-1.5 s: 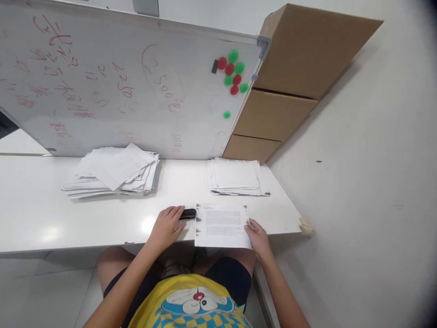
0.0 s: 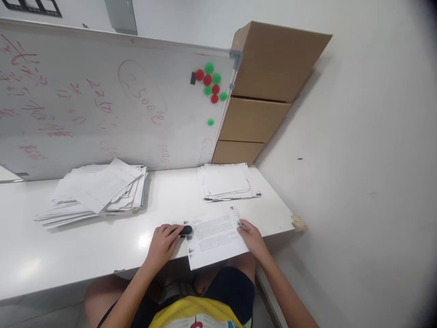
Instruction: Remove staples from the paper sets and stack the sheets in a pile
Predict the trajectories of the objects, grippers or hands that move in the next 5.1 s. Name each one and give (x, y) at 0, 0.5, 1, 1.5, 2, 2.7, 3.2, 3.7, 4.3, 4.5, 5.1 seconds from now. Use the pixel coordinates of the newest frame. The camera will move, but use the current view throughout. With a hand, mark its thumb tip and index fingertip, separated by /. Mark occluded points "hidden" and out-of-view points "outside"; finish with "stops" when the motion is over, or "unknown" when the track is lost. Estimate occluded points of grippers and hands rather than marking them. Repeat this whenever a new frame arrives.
printed paper set with dark corner marks: (215, 237) (228, 181) stops
faintly printed paper set: (106, 184) (106, 184) (116, 190) (165, 217) (184, 230) (175, 225) (170, 227) (193, 204) (200, 199) (196, 201) (196, 207)
white printed paper set: hidden hidden hidden (92, 188) (98, 187) (160, 221) (172, 217) (74, 150) (108, 184) stops
left hand: (176, 235)/(184, 227) (142, 211)/(144, 200) (109, 216)/(121, 202) (149, 234)/(164, 226) (121, 202)/(119, 191) (179, 236)/(186, 230) (165, 222)/(170, 224) (88, 185)/(91, 171) (171, 202)/(167, 185) (173, 199)/(175, 202) (175, 208)/(178, 209)
right hand: (235, 228)/(233, 225) (248, 178)/(244, 175) (232, 182)/(237, 174) (198, 201)/(184, 206) (206, 217)/(205, 208) (198, 211)/(196, 206) (186, 221)/(187, 211) (215, 207)/(214, 201) (221, 205)/(217, 202) (217, 206)/(214, 202) (215, 209)/(214, 205)

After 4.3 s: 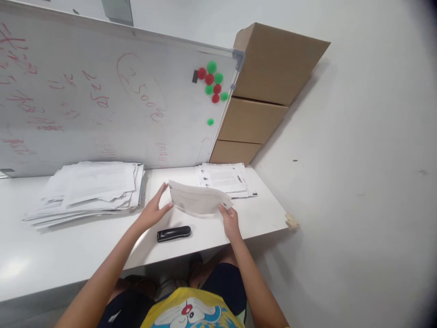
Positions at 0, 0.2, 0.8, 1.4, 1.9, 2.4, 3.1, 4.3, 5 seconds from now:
black stapler: (173, 234) (173, 234) (173, 234) (173, 234) (173, 234) (183, 229) (187, 226) (166, 241) (166, 241)
faintly printed paper set: (199, 199) (195, 200) (196, 207) (214, 214) (216, 217) (223, 237) (218, 242) (226, 181) (225, 180)
white printed paper set: (101, 182) (101, 182) (101, 182) (101, 182) (101, 182) (101, 182) (101, 182) (101, 184) (161, 225)
left hand: (169, 201)/(165, 184) (172, 198)/(173, 201) (173, 208)/(176, 208) (188, 212)/(192, 208) (190, 218)/(191, 206) (186, 233)/(186, 225) (183, 229)/(190, 220) (124, 205)/(123, 192) (170, 244)/(180, 239)
right hand: (219, 205)/(215, 201) (216, 205)/(212, 201) (213, 208)/(212, 205) (231, 216)/(234, 207) (234, 221)/(233, 214) (240, 239)/(236, 231) (235, 240)/(229, 232) (243, 182)/(248, 172) (187, 215)/(179, 216)

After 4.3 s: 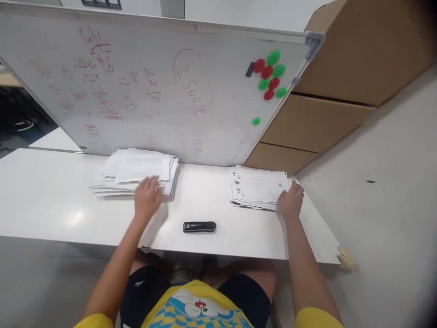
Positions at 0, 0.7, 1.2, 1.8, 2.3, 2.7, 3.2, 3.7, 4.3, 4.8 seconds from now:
white printed paper set: (143, 167) (191, 215) (201, 224) (200, 226) (202, 220) (202, 219) (204, 211) (198, 200) (210, 192) (214, 200)
left hand: (160, 189)/(160, 177) (196, 235)/(207, 233) (173, 214)/(181, 209) (155, 177)/(157, 177) (166, 190)/(166, 179) (162, 190)/(163, 183) (164, 197)/(171, 187) (214, 228)/(226, 217) (189, 196)/(177, 179) (191, 197)/(193, 192)
right hand: (284, 191)/(293, 180) (218, 213)/(209, 211) (224, 228)/(222, 215) (221, 223)/(222, 212) (222, 221)/(223, 209) (223, 219)/(224, 208) (224, 215)/(224, 205) (221, 200)/(218, 197) (228, 199)/(227, 194) (236, 204)/(236, 199)

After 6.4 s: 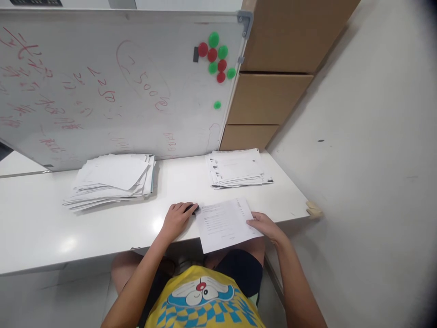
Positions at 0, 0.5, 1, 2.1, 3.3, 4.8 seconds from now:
black stapler: (190, 210) (185, 211) (183, 208) (174, 217) stops
white printed paper set: (227, 224) (226, 225) (243, 169) (236, 164) stops
paper set printed with tables: hidden hidden (115, 171) (131, 189) (212, 226) (221, 215)
left hand: (188, 213)/(197, 205) (187, 214)/(198, 206) (188, 215)/(196, 205) (138, 208)/(149, 194) (129, 187)/(128, 182) (203, 207)/(203, 192)
right hand: (244, 221)/(240, 218) (243, 218)/(239, 217) (264, 175)/(261, 170) (226, 207)/(226, 198) (231, 221)/(231, 212) (245, 208)/(244, 203)

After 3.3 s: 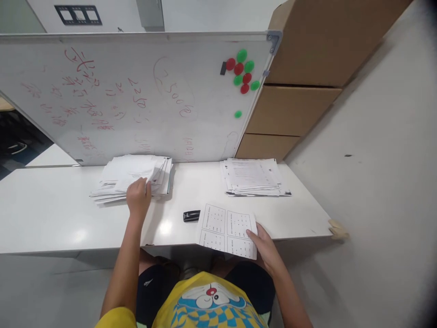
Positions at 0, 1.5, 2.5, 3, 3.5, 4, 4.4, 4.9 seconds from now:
black stapler: (193, 216) (193, 216) (193, 216) (208, 211) (207, 210) (208, 208) (204, 208) (202, 210)
paper set printed with tables: (227, 231) (239, 220) (249, 218) (246, 222) (243, 228) (243, 228) (264, 189) (253, 169)
left hand: (151, 184)/(150, 179) (221, 210)/(220, 196) (219, 200)/(218, 186) (208, 213)/(212, 205) (209, 212)/(212, 204) (209, 212)/(213, 204) (206, 210)/(209, 202) (204, 211)/(206, 202)
right hand: (247, 228)/(246, 219) (263, 216)/(262, 212) (269, 219)/(263, 216) (264, 224)/(258, 221) (260, 228)/(253, 225) (258, 227)/(252, 224) (283, 192)/(277, 188) (269, 174)/(272, 166)

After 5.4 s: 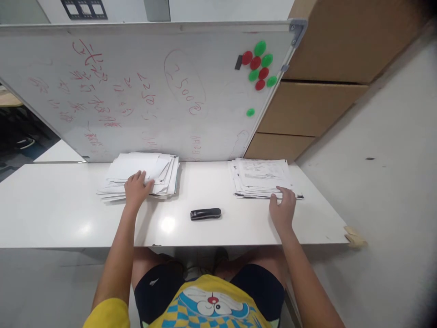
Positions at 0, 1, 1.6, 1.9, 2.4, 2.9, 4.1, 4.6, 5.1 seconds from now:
blank white paper set: (133, 168) (135, 168) (137, 167) (136, 167) (137, 167) (201, 234) (237, 228) (242, 221) (249, 222)
left hand: (152, 180)/(146, 172) (153, 182)/(151, 179) (155, 182)/(153, 179) (156, 184)/(153, 180) (153, 178)/(152, 182) (183, 237)/(180, 236) (211, 232)/(211, 224) (216, 234)/(218, 227) (211, 212)/(212, 203)
right hand: (274, 194)/(275, 187) (247, 203)/(242, 197) (248, 217)/(245, 211) (247, 217)/(243, 211) (248, 217)/(244, 213) (244, 233)/(218, 228) (262, 227)/(258, 223) (268, 232)/(263, 230) (275, 234)/(270, 222)

